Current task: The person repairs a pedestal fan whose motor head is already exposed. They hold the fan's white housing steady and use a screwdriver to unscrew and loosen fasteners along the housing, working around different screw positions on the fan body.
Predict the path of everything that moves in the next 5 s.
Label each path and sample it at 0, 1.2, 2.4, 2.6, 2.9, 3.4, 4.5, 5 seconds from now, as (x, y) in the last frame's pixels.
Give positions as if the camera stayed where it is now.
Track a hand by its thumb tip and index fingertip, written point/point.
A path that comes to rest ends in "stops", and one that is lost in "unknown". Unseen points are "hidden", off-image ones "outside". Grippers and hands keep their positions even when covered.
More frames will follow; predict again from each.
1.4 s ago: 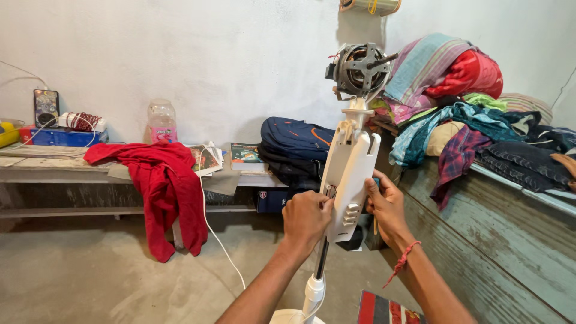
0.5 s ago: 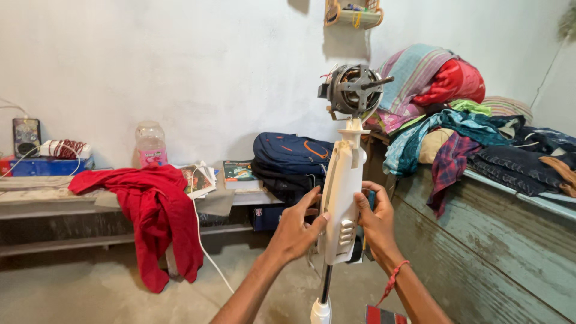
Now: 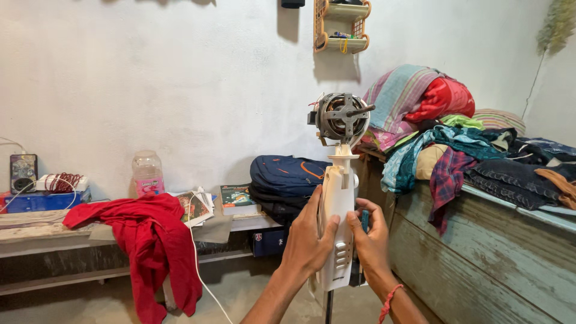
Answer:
white pedestal fan with exposed motor: (337, 209) (346, 216) (355, 211) (355, 214) (351, 213) (344, 210) (334, 209) (340, 214)
teal-handled screwdriver: (364, 223) (379, 187) (388, 189) (392, 213) (380, 274) (374, 275) (368, 280) (372, 292)
left hand: (338, 217)/(316, 182) (354, 182)/(339, 169) (362, 188)/(348, 165) (353, 240)/(335, 198) (339, 288)/(330, 255) (337, 283)/(331, 257) (353, 261)/(325, 232) (366, 259)/(343, 226)
right hand: (349, 214)/(357, 203) (355, 185)/(352, 172) (365, 189)/(364, 174) (368, 212)/(376, 180) (355, 270)/(350, 255) (349, 280)/(344, 259) (341, 278)/(344, 260) (350, 287)/(353, 269)

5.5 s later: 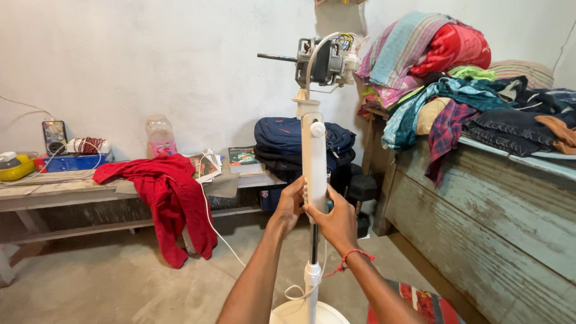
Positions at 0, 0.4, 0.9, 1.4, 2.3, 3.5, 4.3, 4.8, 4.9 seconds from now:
teal-handled screwdriver: (336, 215) (332, 206) (332, 205) (382, 224) (418, 185) (352, 156) (334, 142) (338, 145) (338, 145)
left hand: (305, 167)/(317, 169) (310, 185)/(317, 169) (306, 184)/(313, 166) (341, 157)/(298, 143) (329, 135)/(321, 130) (330, 155)/(324, 145) (327, 152)/(322, 145) stops
right hand: (304, 206)/(320, 184) (306, 208)/(318, 187) (305, 209)/(321, 183) (368, 209)/(360, 221) (420, 195)/(419, 185) (352, 158)/(355, 153) (332, 145)/(340, 148) stops

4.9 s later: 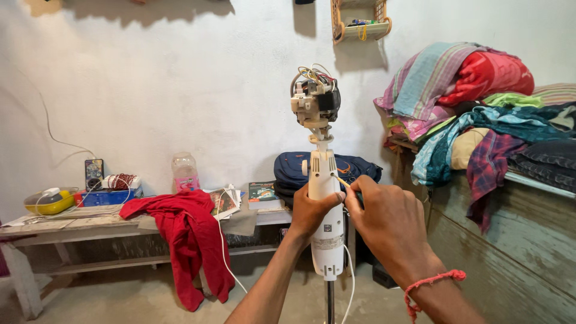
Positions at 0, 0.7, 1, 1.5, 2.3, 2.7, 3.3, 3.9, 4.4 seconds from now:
teal-handled screwdriver: (354, 190) (344, 177) (346, 176) (353, 180) (357, 180) (352, 182) (357, 178) stops
left hand: (340, 196)/(336, 189) (339, 194)/(332, 184) (339, 193)/(317, 176) (346, 176)/(342, 174) (348, 176)/(346, 171) (348, 179)/(346, 171) (350, 180)/(345, 171) (348, 179)/(345, 173) (354, 183)/(337, 161)
right hand: (347, 193)/(358, 194) (342, 180)/(352, 181) (347, 176)/(355, 177) (346, 184)/(359, 172) (364, 195)/(370, 180) (356, 180)/(380, 194) (361, 176)/(381, 190) stops

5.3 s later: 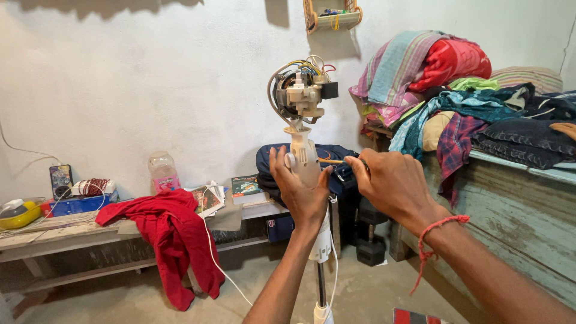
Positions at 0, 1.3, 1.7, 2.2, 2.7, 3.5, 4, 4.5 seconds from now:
teal-handled screwdriver: (345, 162) (350, 165) (352, 159) (331, 175) (324, 175) (322, 173) (325, 168) (316, 173)
left hand: (333, 167)/(285, 146) (327, 172)/(320, 163) (327, 173)/(324, 164) (323, 173)/(320, 164) (322, 171)/(319, 166) (320, 170)/(315, 167) (323, 175)/(312, 160) (312, 168)/(318, 158)
right hand: (350, 162)/(366, 172) (349, 167)/(368, 173) (354, 168)/(364, 158) (335, 183)/(344, 174) (324, 183)/(333, 174) (320, 181)/(330, 175) (309, 164)/(339, 180) (323, 192)/(321, 174)

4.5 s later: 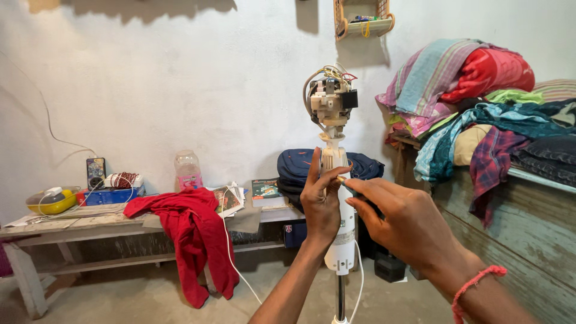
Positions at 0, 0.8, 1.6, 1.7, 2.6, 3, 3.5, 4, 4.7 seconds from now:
teal-handled screwdriver: (347, 183) (343, 183) (351, 174) (350, 176) (349, 175) (348, 176) (347, 180) (351, 179) (362, 181)
left hand: (340, 177)/(347, 167) (340, 186)/(346, 169) (346, 183)/(346, 163) (346, 185)/(346, 168) (346, 189)/(336, 173) (350, 183)/(318, 161) (346, 179)/(344, 165) (351, 181)/(342, 172) (350, 186)/(345, 181)
right hand: (353, 203)/(352, 184) (341, 196)/(348, 185) (354, 184)/(366, 178) (349, 186)/(368, 185) (348, 184)/(376, 192) (347, 168)/(378, 193) (365, 200)/(352, 184) (350, 183)/(381, 195) (363, 191)/(366, 175)

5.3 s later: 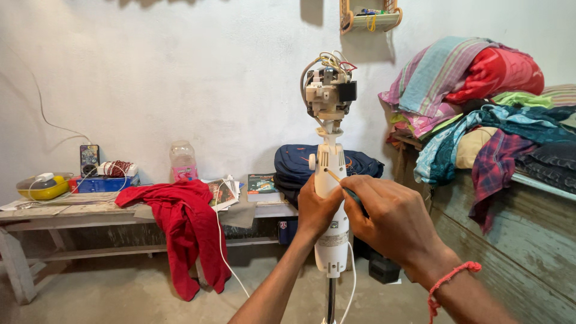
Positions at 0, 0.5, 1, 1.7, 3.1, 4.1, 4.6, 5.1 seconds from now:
teal-handled screwdriver: (344, 184) (343, 180) (361, 174) (360, 177) (371, 178) (371, 178) (374, 177) (381, 186)
left hand: (341, 186)/(337, 177) (347, 187)/(338, 181) (350, 184)/(330, 182) (349, 181)/(345, 179) (347, 177)/(344, 164) (348, 176)/(343, 168) (346, 172)/(344, 165) (344, 176)/(346, 170)
right hand: (349, 198)/(346, 185) (348, 196)/(348, 182) (366, 186)/(365, 176) (385, 192)/(371, 178) (390, 189)/(380, 179) (378, 183)/(372, 184) (385, 188)/(382, 175) (376, 181)/(371, 195)

